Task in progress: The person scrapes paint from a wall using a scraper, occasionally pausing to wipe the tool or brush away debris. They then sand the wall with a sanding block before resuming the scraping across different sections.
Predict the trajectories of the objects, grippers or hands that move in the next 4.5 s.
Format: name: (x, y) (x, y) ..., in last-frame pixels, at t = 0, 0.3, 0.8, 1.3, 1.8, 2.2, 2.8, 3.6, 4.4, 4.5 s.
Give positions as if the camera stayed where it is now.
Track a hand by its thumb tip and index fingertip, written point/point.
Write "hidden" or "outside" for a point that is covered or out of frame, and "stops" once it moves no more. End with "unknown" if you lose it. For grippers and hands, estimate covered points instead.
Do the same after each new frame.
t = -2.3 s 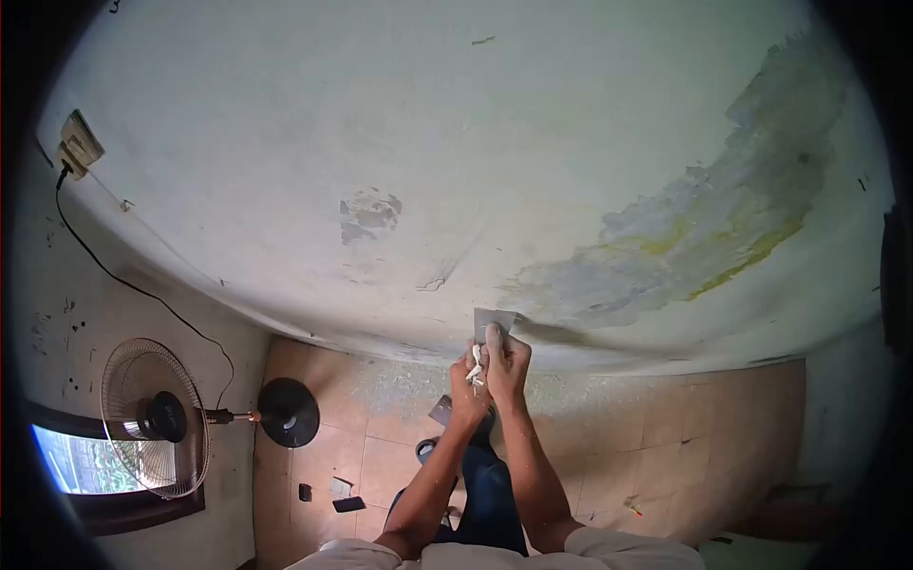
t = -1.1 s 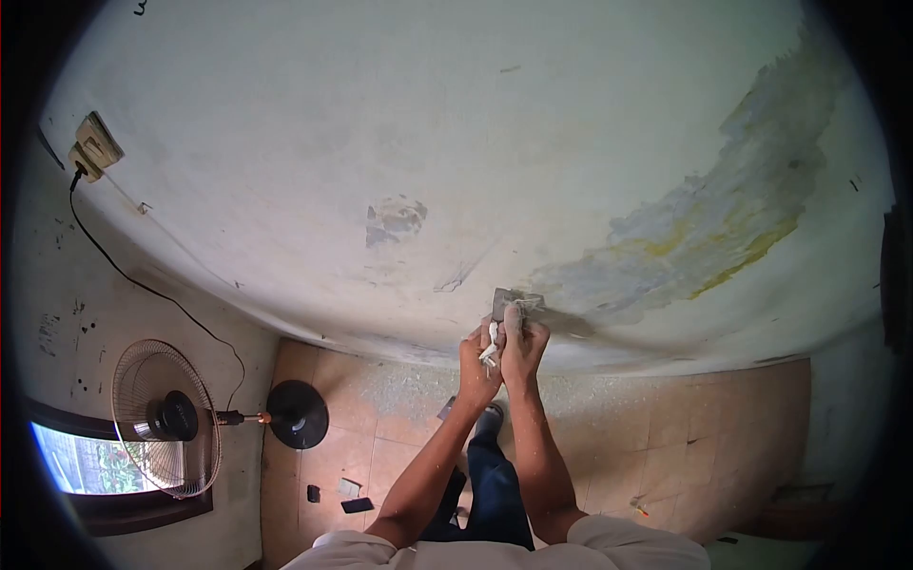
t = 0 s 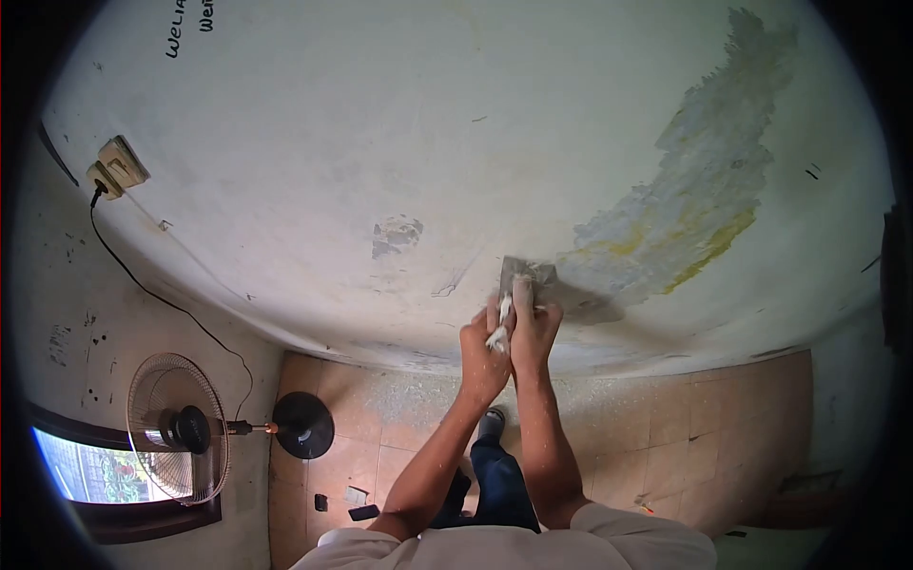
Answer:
metal paint scraper: (522, 285) (519, 302) (538, 295) (567, 249) (583, 248) (595, 249) (633, 227) (681, 180) (650, 227) (680, 176)
left hand: (508, 323)/(509, 322) (516, 334)/(515, 329) (533, 327)/(529, 328) (554, 295)/(552, 291) (571, 307)/(569, 287) (580, 306)/(577, 273) (610, 286)/(612, 261) (661, 248)/(652, 233) (651, 263)/(644, 256) (674, 238)/(654, 235)
right hand: (519, 273)/(513, 317) (521, 294)/(513, 339) (540, 288)/(535, 336) (562, 244)/(553, 294) (588, 236)/(573, 290) (601, 230)/(583, 281) (647, 205)/(621, 259) (687, 172)/(662, 235) (652, 205)/(635, 267) (685, 154)/(674, 227)

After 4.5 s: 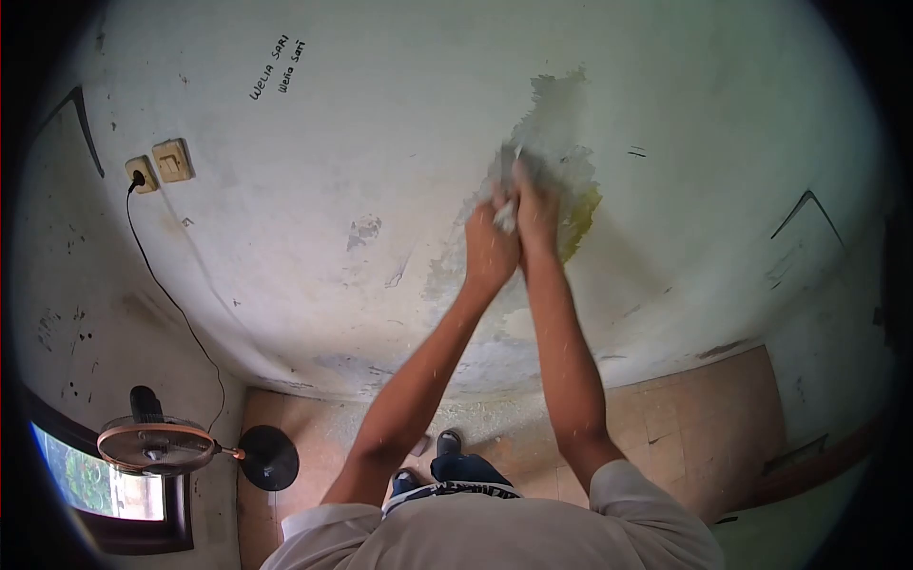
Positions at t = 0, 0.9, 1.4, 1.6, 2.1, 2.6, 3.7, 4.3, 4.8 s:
metal paint scraper: (516, 171) (529, 122) (550, 82) (550, 110) (560, 100) (527, 181) (514, 401) (513, 325) (544, 298)
left hand: (517, 202)/(512, 208) (527, 141)/(522, 173) (561, 106)/(551, 133) (556, 115)/(552, 154) (566, 115)/(555, 141) (536, 202)/(523, 197) (516, 413)/(518, 421) (506, 348)/(497, 348) (537, 316)/(531, 320)
right hand: (516, 159)/(516, 197) (528, 109)/(518, 128) (558, 63)/(533, 78) (562, 87)/(540, 98) (571, 78)/(544, 91) (531, 165)/(511, 184) (518, 398)/(506, 401) (520, 324)/(505, 328) (546, 298)/(533, 305)

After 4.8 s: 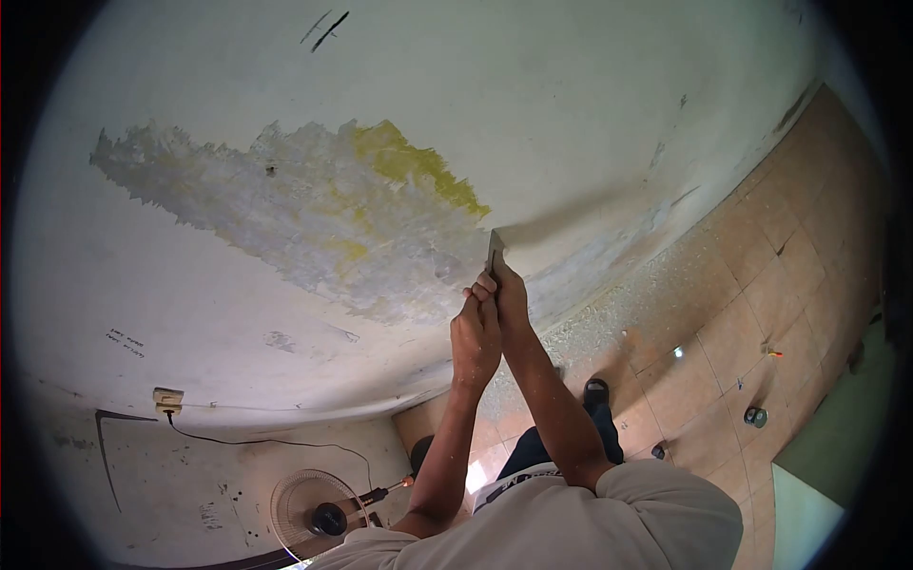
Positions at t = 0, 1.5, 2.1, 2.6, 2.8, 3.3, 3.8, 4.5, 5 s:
metal paint scraper: (494, 256) (495, 232) (502, 225) (479, 252) (474, 261) (480, 238) (485, 227) (488, 218) (490, 214)
left hand: (487, 297)/(490, 299) (482, 281)/(486, 291) (495, 271)/(501, 281) (479, 302)/(485, 308) (475, 308)/(481, 313) (484, 294)/(493, 294) (485, 270)/(495, 278) (486, 264)/(499, 279) (494, 259)/(508, 269)
right hand: (502, 248)/(490, 270) (502, 224)/(490, 250) (514, 211)/(498, 237) (489, 240)/(477, 267) (483, 248)/(475, 277) (487, 227)/(483, 258) (497, 204)/(488, 240) (495, 196)/(491, 233) (495, 190)/(494, 230)

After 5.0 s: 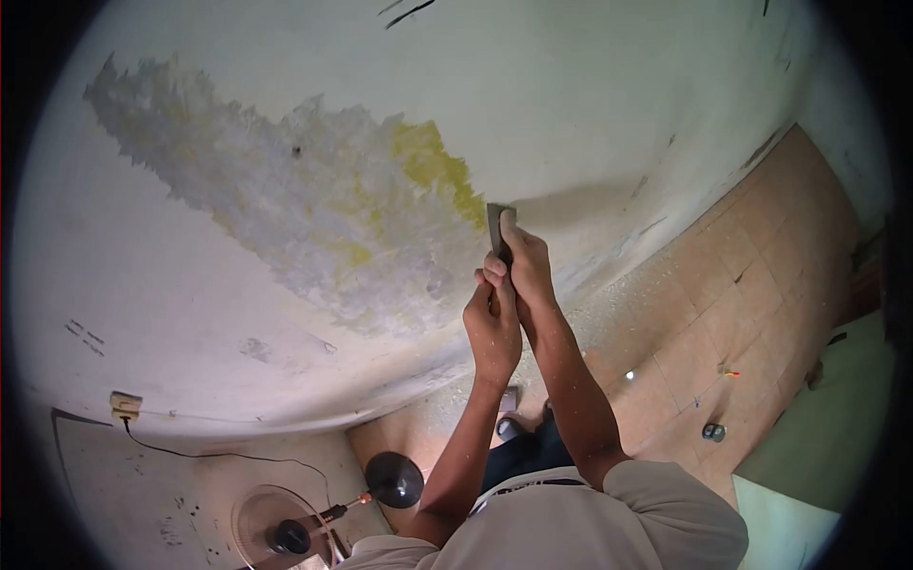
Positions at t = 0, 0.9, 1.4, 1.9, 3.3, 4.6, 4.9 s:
metal paint scraper: (499, 231) (494, 307) (507, 228) (505, 211) (484, 155) (499, 207) (489, 157)
left hand: (500, 275)/(509, 286) (501, 330)/(522, 326) (515, 249)/(534, 267) (513, 232)/(528, 247) (497, 197)/(504, 208) (510, 235)/(520, 244) (507, 199)/(511, 206)
right hand: (509, 208)/(503, 247) (497, 309)/(482, 324) (511, 224)/(500, 252) (505, 207)/(503, 241) (488, 152)/(499, 200) (497, 201)/(517, 240) (486, 149)/(499, 201)

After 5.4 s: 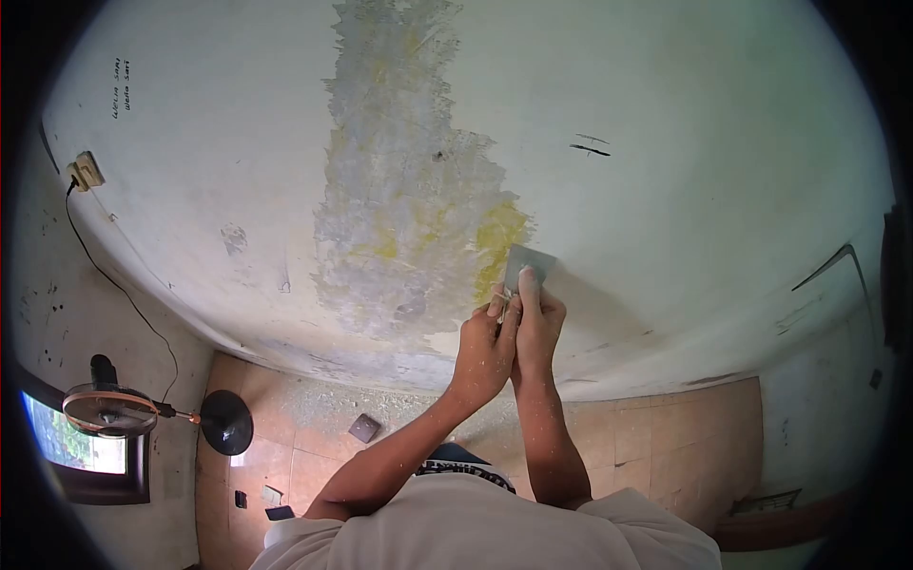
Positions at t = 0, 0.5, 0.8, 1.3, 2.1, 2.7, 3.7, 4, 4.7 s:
metal paint scraper: (525, 274) (537, 249) (536, 251) (510, 251) (507, 221) (524, 176) (285, 443) (345, 324) (331, 233)
left hand: (517, 299)/(513, 296) (519, 292)/(515, 265) (517, 289)/(517, 261) (498, 283)/(504, 274) (489, 251)/(495, 242) (507, 226)/(509, 207) (286, 450)/(288, 446) (337, 352)/(357, 361) (329, 279)/(349, 274)
right hand: (531, 264)/(518, 303) (542, 248)/(522, 287) (541, 245)/(518, 283) (516, 239)/(496, 285) (517, 201)/(496, 256) (535, 168)/(509, 207) (356, 395)/(359, 387) (337, 334)/(317, 339) (320, 223)/(303, 257)

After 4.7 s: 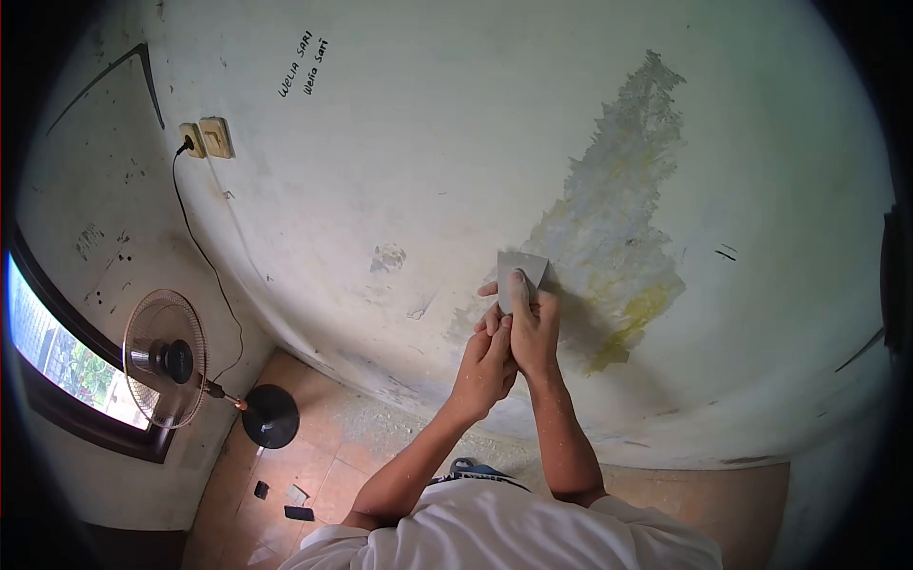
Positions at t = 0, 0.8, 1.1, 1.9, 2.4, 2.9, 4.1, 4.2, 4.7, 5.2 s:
metal paint scraper: (518, 281) (520, 274) (524, 231) (535, 235) (561, 201) (546, 246) (581, 181) (574, 224) (611, 153) (612, 149)
left hand: (507, 320)/(520, 319) (504, 314)/(511, 305) (501, 281)/(519, 298) (508, 277)/(520, 293) (530, 241)/(540, 241) (522, 289)/(528, 264) (565, 214)/(573, 252) (560, 253)/(558, 289) (602, 186)/(595, 246) (589, 196)/(586, 242)
right hand: (519, 272)/(487, 297) (518, 260)/(492, 289) (526, 221)/(490, 251) (537, 217)/(502, 248) (570, 180)/(529, 207) (553, 228)/(520, 256) (593, 153)/(553, 180) (583, 197)/(544, 217) (626, 120)/(582, 150) (609, 125)/(559, 151)

